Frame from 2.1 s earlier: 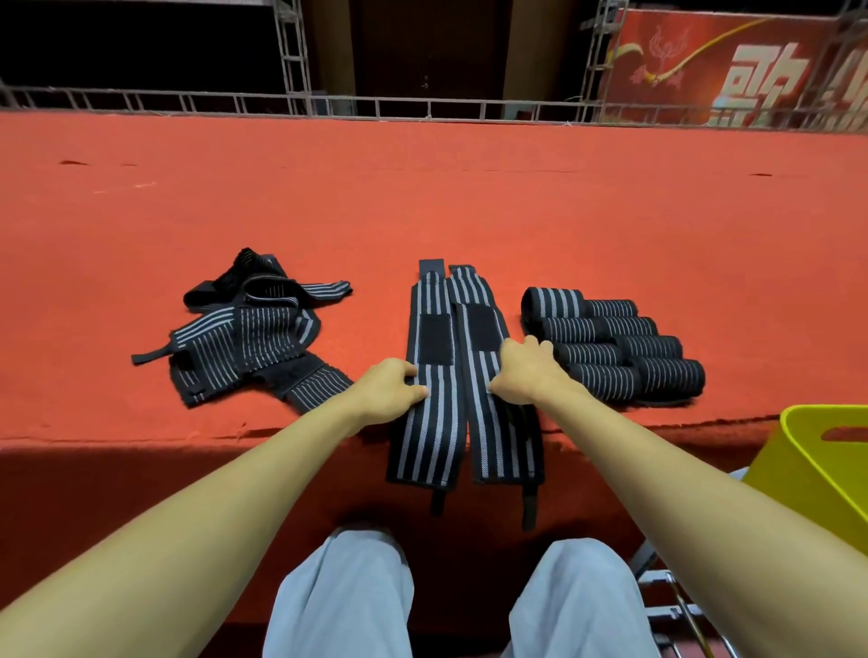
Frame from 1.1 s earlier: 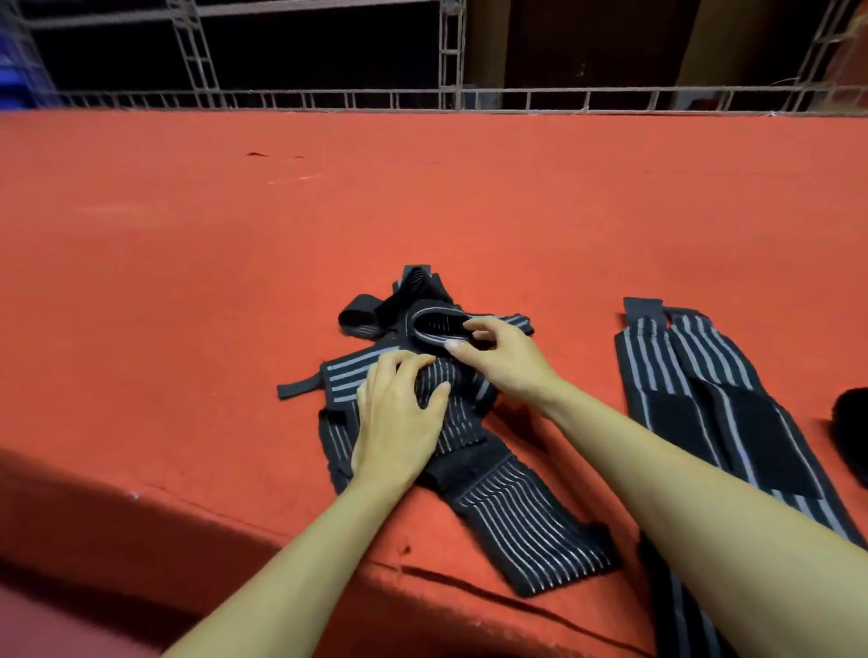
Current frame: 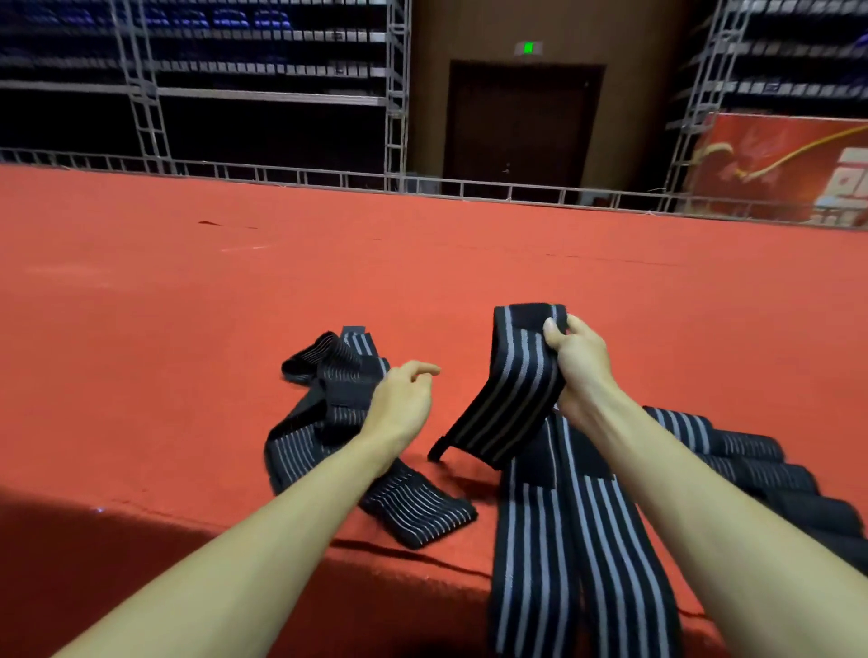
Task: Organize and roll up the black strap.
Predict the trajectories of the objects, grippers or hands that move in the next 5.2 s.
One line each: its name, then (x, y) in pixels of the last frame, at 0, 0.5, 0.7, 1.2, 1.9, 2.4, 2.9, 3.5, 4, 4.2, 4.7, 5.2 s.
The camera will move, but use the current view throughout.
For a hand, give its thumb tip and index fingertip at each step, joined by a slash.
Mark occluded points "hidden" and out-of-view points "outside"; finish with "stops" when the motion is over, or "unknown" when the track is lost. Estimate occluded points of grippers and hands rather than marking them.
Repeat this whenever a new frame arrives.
black wrist strap with wide grey stripes: (519, 373) (502, 495) (487, 503) (511, 401) (509, 428) (465, 443) (462, 464) (463, 476) stops
black wrist strap with wide grey stripes: (533, 502) (533, 502) (533, 502) (533, 502) (533, 502) (533, 502) (533, 502) (533, 502) (533, 502) (533, 502) (533, 502) (533, 478)
left hand: (425, 373)/(440, 371) (483, 441)/(478, 434) (487, 455)/(484, 427) (494, 450)/(503, 440) (503, 426)/(513, 428) (462, 427)/(471, 434) (461, 447)/(451, 435) (450, 529)/(448, 505) (447, 553)/(417, 478) (451, 494)/(440, 461) (497, 411)/(508, 415) (490, 386)/(495, 403)
right hand: (538, 327)/(527, 324) (501, 438)/(499, 473) (513, 404)/(495, 442) (541, 312)/(536, 288) (567, 309)/(566, 266) (490, 342)/(486, 309) (485, 404)/(487, 390) (558, 492)/(550, 487) (560, 503)/(549, 497) (558, 482)/(547, 479) (539, 410)/(532, 395) (531, 383)/(536, 377)

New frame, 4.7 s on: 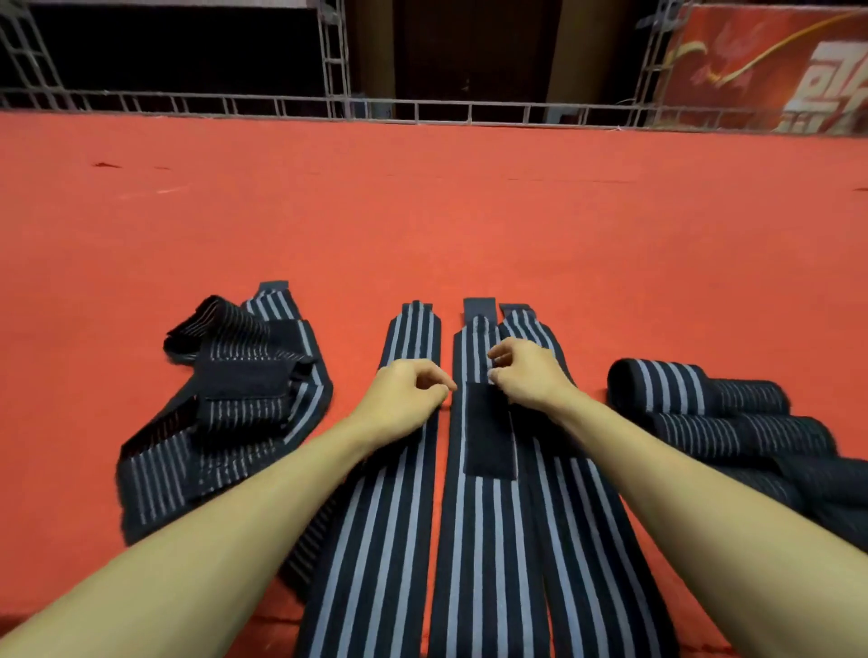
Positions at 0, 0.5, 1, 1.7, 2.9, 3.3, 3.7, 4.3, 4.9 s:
black wrist strap with wide grey stripes: (488, 468) (492, 459) (485, 439) (416, 456) (413, 415) (412, 413) (407, 401) (414, 465) hidden
left hand: (442, 382)/(456, 385) (434, 348)/(441, 369) (467, 372)/(427, 335) (432, 316)/(454, 307) (387, 310)/(397, 331) (396, 306)/(401, 309) (389, 293)/(398, 291) (396, 16)/(461, 44) unknown
right hand: (498, 371)/(490, 352) (489, 335)/(496, 327) (478, 288)/(486, 315) (506, 203)/(503, 180) (430, 313)/(438, 312) (429, 309)/(438, 309) (437, 296)/(429, 294) (501, 90)/(509, 96) unknown

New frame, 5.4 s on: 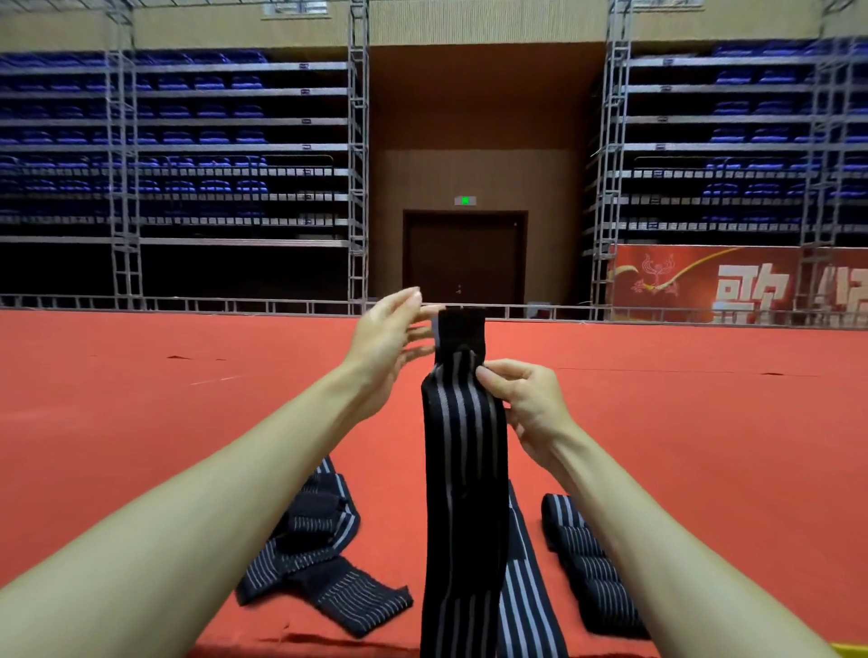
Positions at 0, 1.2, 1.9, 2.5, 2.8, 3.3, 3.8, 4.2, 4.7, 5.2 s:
black wrist strap with wide grey stripes: hidden (448, 593) (449, 586) (449, 578) (451, 574) (453, 573) (452, 566) (455, 563) (456, 553) (452, 544)
black wrist strap with wide grey stripes: (467, 509) (450, 613) (450, 604) (450, 597) (452, 591) (454, 586) (454, 578) (457, 575) (457, 565) (455, 556)
left hand: (422, 296)/(428, 295) (434, 514)/(444, 513) (439, 510)/(452, 513) (447, 535)/(445, 513) (446, 536)/(445, 516) (450, 516)/(448, 511) (447, 536)/(439, 510) (449, 546)/(448, 514) (452, 523)/(444, 515) (447, 537)/(444, 499)
right hand: (475, 374)/(468, 374) (465, 519)/(453, 514) (468, 531)/(458, 512) (464, 505)/(455, 517) (457, 516)/(456, 519) (457, 529)/(463, 519) (455, 524)/(458, 509) (460, 516)/(464, 519) (460, 536)/(467, 512) (470, 499)/(460, 509)

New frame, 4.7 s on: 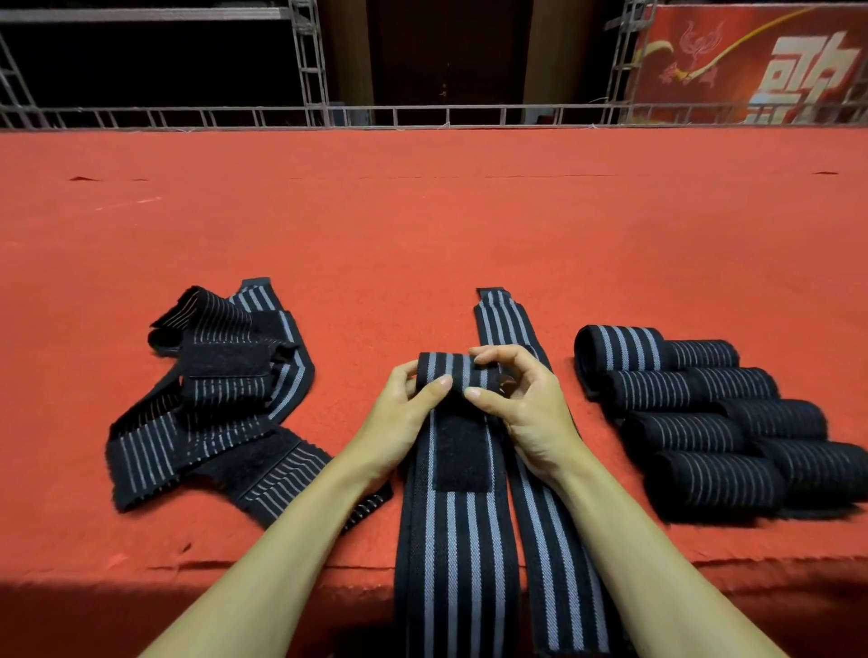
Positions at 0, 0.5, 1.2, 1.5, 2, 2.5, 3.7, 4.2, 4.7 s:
black wrist strap with wide grey stripes: (458, 421) (453, 411) (457, 403) (450, 391) (458, 392) (452, 388) hidden hidden (438, 377)
black wrist strap with wide grey stripes: (460, 434) (457, 425) (459, 416) (454, 411) (462, 412) (453, 408) hidden hidden (438, 377)
left hand: (450, 377)/(437, 363) (443, 397)/(437, 345) (459, 366)/(436, 345) (446, 390)/(426, 334) (460, 411)/(452, 341) (445, 355)/(439, 350) unknown
right hand: (464, 397)/(475, 363) (479, 343)/(463, 357) (472, 389)/(472, 356) (479, 350)/(461, 342) (486, 345)/(469, 355) (465, 376)/(460, 345) unknown

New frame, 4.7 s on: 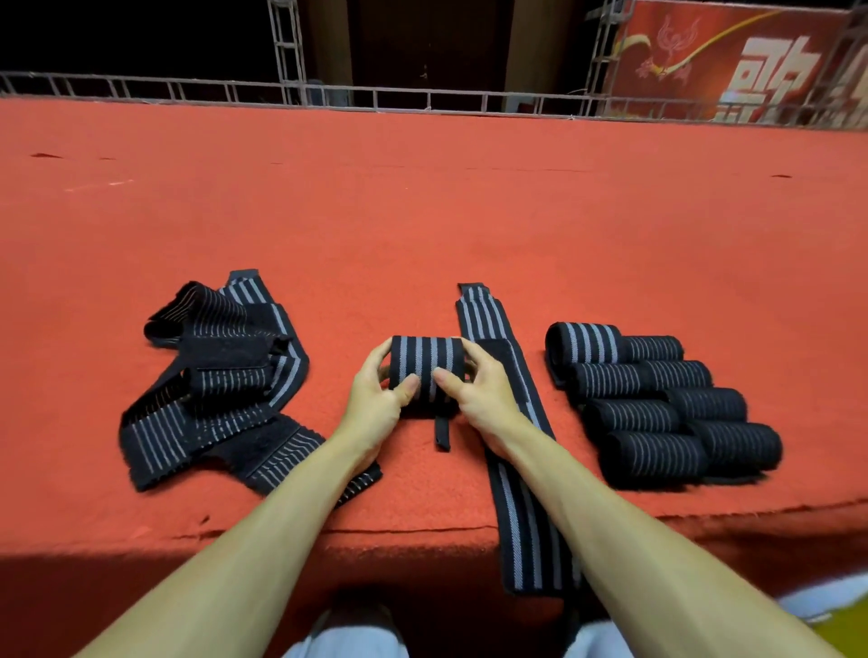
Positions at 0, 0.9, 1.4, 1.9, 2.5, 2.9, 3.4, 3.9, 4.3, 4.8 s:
black wrist strap with wide grey stripes: (426, 369) (635, 295) (616, 318) stops
black wrist strap with wide grey stripes: (426, 369) (635, 295) (616, 318) stops
black elastic strap with thin white stripes: (278, 454) (278, 454) (278, 454) (278, 454) (291, 473) (303, 441) (338, 444) (337, 448) (415, 469) (420, 466)
left hand: (417, 377)/(398, 342) (571, 282)/(571, 278) (554, 300)/(561, 294) (432, 322)/(442, 313) (228, 403)/(226, 385) (256, 407)/(267, 398) (299, 428)/(298, 406) (271, 412)/(269, 391) (421, 427)/(431, 402) (431, 418)/(418, 428)
right hand: (428, 368)/(436, 340) (648, 285)/(641, 283) (634, 312)/(636, 308) (528, 302)/(518, 286) (286, 437)/(300, 424) (333, 423)/(327, 428) (363, 442)/(373, 441) (419, 446)/(425, 434) (436, 422)/(441, 403) (455, 413)/(474, 413)

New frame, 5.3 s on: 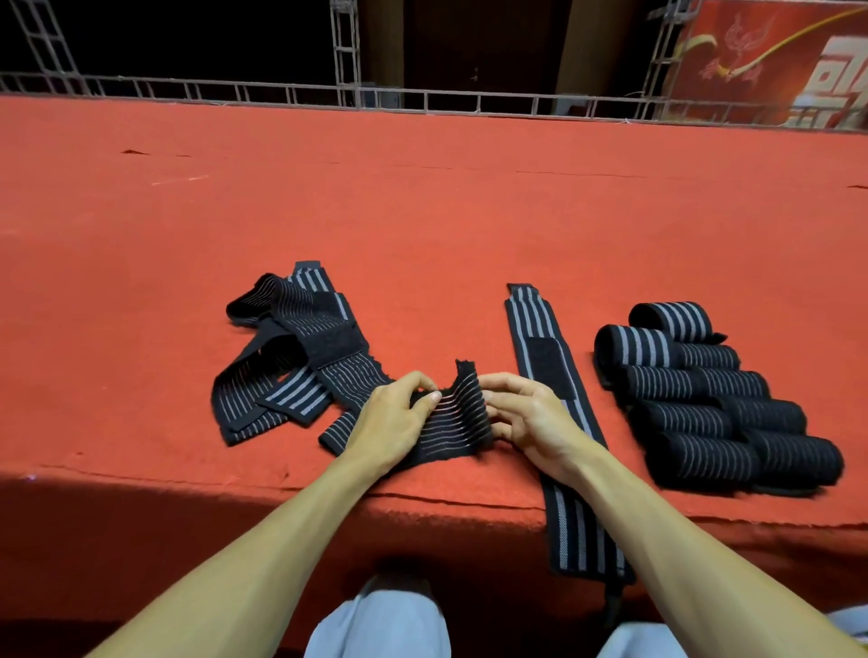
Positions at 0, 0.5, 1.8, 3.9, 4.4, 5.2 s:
black elastic strap with thin white stripes: (427, 427) (427, 432) (516, 361) hidden hidden (621, 363)
left hand: (437, 392)/(438, 397) (440, 394)/(440, 397) (427, 408)/(419, 418) (382, 380)/(381, 406) unknown
right hand: (481, 399)/(465, 389) (459, 408)/(463, 400) (671, 230)/(673, 230) unknown

